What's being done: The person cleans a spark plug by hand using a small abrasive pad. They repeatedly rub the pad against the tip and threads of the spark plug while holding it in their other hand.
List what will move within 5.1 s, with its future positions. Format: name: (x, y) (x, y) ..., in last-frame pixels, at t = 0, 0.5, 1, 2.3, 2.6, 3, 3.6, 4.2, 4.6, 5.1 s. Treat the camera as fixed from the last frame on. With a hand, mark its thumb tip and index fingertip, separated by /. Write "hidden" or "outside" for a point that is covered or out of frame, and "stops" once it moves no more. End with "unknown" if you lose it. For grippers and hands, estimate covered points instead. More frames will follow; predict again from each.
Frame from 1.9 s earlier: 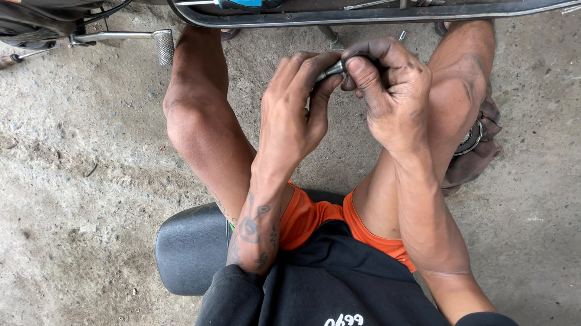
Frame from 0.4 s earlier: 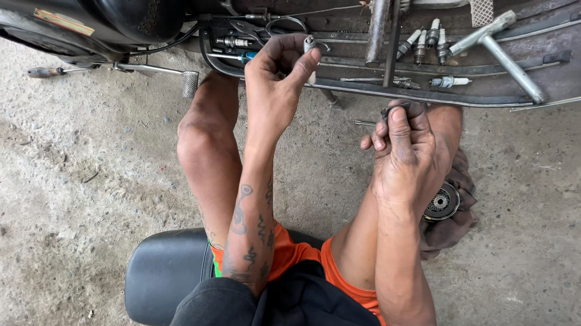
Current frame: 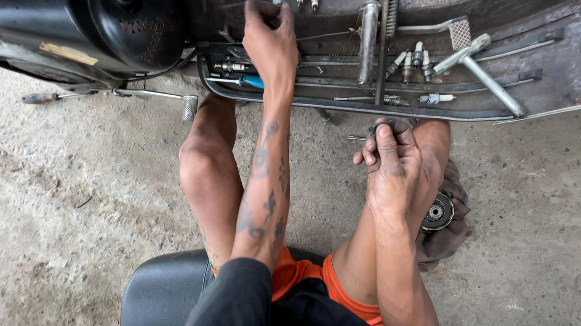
metal spark plug with white insulator: (278, 3) outside outside outside outside hidden hidden hidden hidden hidden
metal spark plug with white insulator: (436, 98) (436, 98) (436, 98) (436, 98) (442, 105) (381, 153) (343, 150) (348, 143) stops
small dark abrasive pad: (379, 129) (364, 126) (367, 125) (465, 161) (466, 158) (435, 153) (376, 141) (367, 144) stops
left hand: (284, 5)/(278, 17) outside (293, 3)/outside (435, 99)/(437, 93) (450, 108)/(446, 107) (399, 160)/(394, 146) (346, 148)/(353, 139) (344, 144)/(357, 132) (352, 146)/(358, 133) (354, 147)/(355, 136)
right hand: (382, 130)/(379, 127) (365, 126)/(363, 123) (365, 125)/(364, 124) (464, 161)/(457, 158) (470, 158)/(460, 156) (436, 154)/(428, 152) (372, 141)/(373, 137) (367, 148)/(377, 128) (371, 146)/(380, 138) (368, 144)/(373, 137)

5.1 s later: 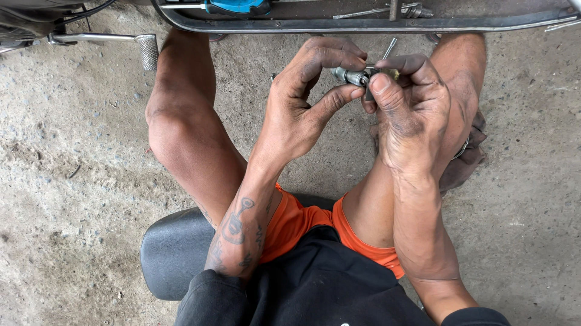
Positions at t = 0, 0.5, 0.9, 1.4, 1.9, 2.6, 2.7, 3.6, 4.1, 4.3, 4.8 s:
left hand: (361, 90)/(361, 71) (364, 89)/(362, 70) (358, 88)/(358, 67) (355, 85)/(358, 69) (354, 82)/(358, 69) (353, 80)/(357, 68) (356, 87)/(361, 75) stops
right hand: (377, 79)/(384, 67) (378, 78)/(387, 50) (377, 74)/(382, 76) (374, 79)/(390, 84) (374, 78)/(387, 84) (372, 78)/(390, 85) (378, 73)/(394, 80) (373, 80)/(389, 89) stops

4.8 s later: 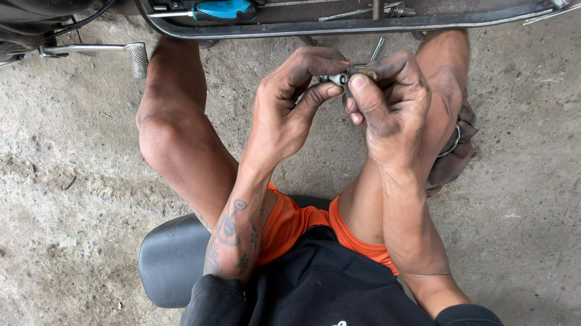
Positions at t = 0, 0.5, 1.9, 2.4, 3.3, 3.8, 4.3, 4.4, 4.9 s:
left hand: (339, 85)/(345, 74) (336, 87)/(345, 73) (340, 92)/(333, 78) (346, 102)/(338, 81) (342, 101)/(347, 81) (340, 94)/(344, 78) (341, 96)/(342, 81) stops
right hand: (357, 77)/(369, 85) (358, 75)/(372, 83) (350, 86)/(366, 89) (365, 84)/(379, 86) (360, 87)/(374, 91) (354, 88)/(367, 92) (352, 86)/(368, 91) (352, 80)/(367, 86) (358, 76)/(371, 83)

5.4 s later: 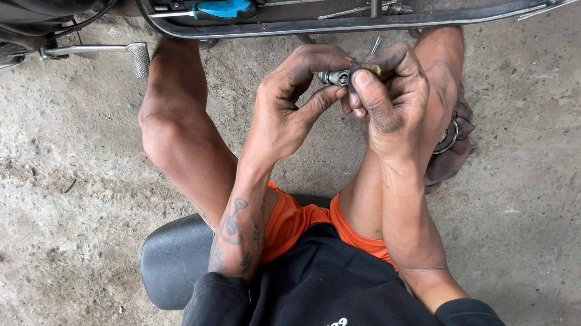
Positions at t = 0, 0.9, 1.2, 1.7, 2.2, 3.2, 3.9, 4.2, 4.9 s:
metal spark plug with white insulator: (333, 78) (338, 73) (340, 72) (331, 72) (328, 73) (330, 68) (333, 72) (338, 65) (304, 70)
small dark abrasive pad: (362, 72) (362, 69) (358, 68) (353, 70) (352, 72) (351, 73) (358, 64) (363, 60) (346, 68)
left hand: (343, 89)/(348, 67) (345, 83)/(350, 65) (354, 82)/(349, 68) (343, 80)/(338, 66) (340, 80)/(335, 66) (340, 73)/(336, 64) (343, 80)/(344, 64) (336, 72)/(344, 56) (334, 70)/(329, 71)
right hand: (361, 74)/(373, 76) (359, 72)/(375, 76) (354, 73)/(367, 74) (350, 74)/(364, 78) (348, 75)/(365, 80) (347, 78)/(359, 82) (355, 68)/(373, 74) (364, 59)/(377, 65) (352, 62)/(354, 72)

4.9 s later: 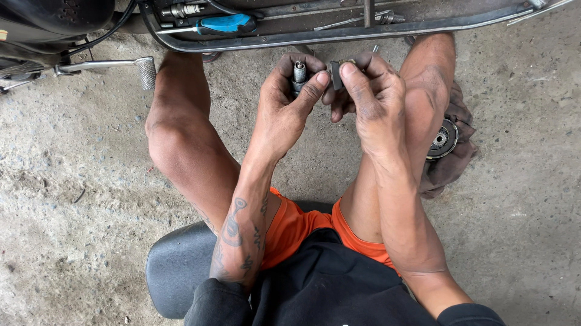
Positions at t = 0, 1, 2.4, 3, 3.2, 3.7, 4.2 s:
metal spark plug with white insulator: (299, 76) (291, 84) (293, 81) (292, 85) (292, 77) (305, 70) (313, 78)
small dark abrasive pad: (339, 73) (328, 78) (330, 80) (322, 95) (326, 87) (338, 85) (337, 90)
left hand: (326, 75)/(322, 76) (317, 75)/(320, 82) (316, 74)/(320, 78) (313, 82)/(324, 78) (307, 74)/(322, 66) (305, 77)/(319, 39) (315, 80)/(323, 68)
right hand: (344, 67)/(346, 77) (332, 75)/(331, 63) (340, 78)/(337, 41) (338, 91)/(332, 82) (336, 84)/(336, 81) (345, 73)/(346, 73) (342, 77)/(341, 84)

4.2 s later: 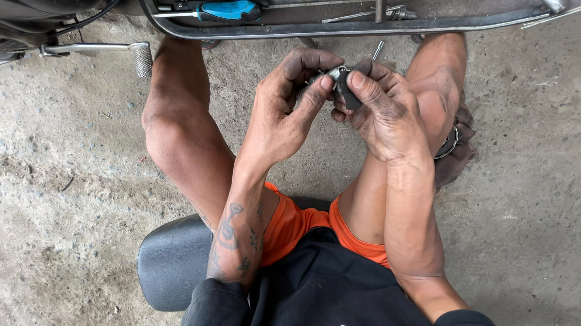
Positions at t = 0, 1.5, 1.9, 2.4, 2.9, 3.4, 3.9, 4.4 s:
small dark abrasive pad: (348, 90) (350, 90) (351, 92) (352, 90) (351, 90) (349, 88) (344, 94) (388, 56)
left hand: (328, 79)/(336, 66) (337, 83)/(340, 75) (339, 85)/(342, 78) (343, 84)/(342, 77) (339, 86)/(343, 79) (337, 86)/(339, 76) (336, 87)/(339, 77) (332, 83)/(334, 73)
right hand: (354, 77)/(352, 83) (359, 76)/(364, 79) (358, 74)/(360, 77) (360, 75)/(359, 73) (360, 74)/(356, 74) (359, 69)/(356, 71) (351, 77)/(350, 75) (405, 50)/(393, 53)

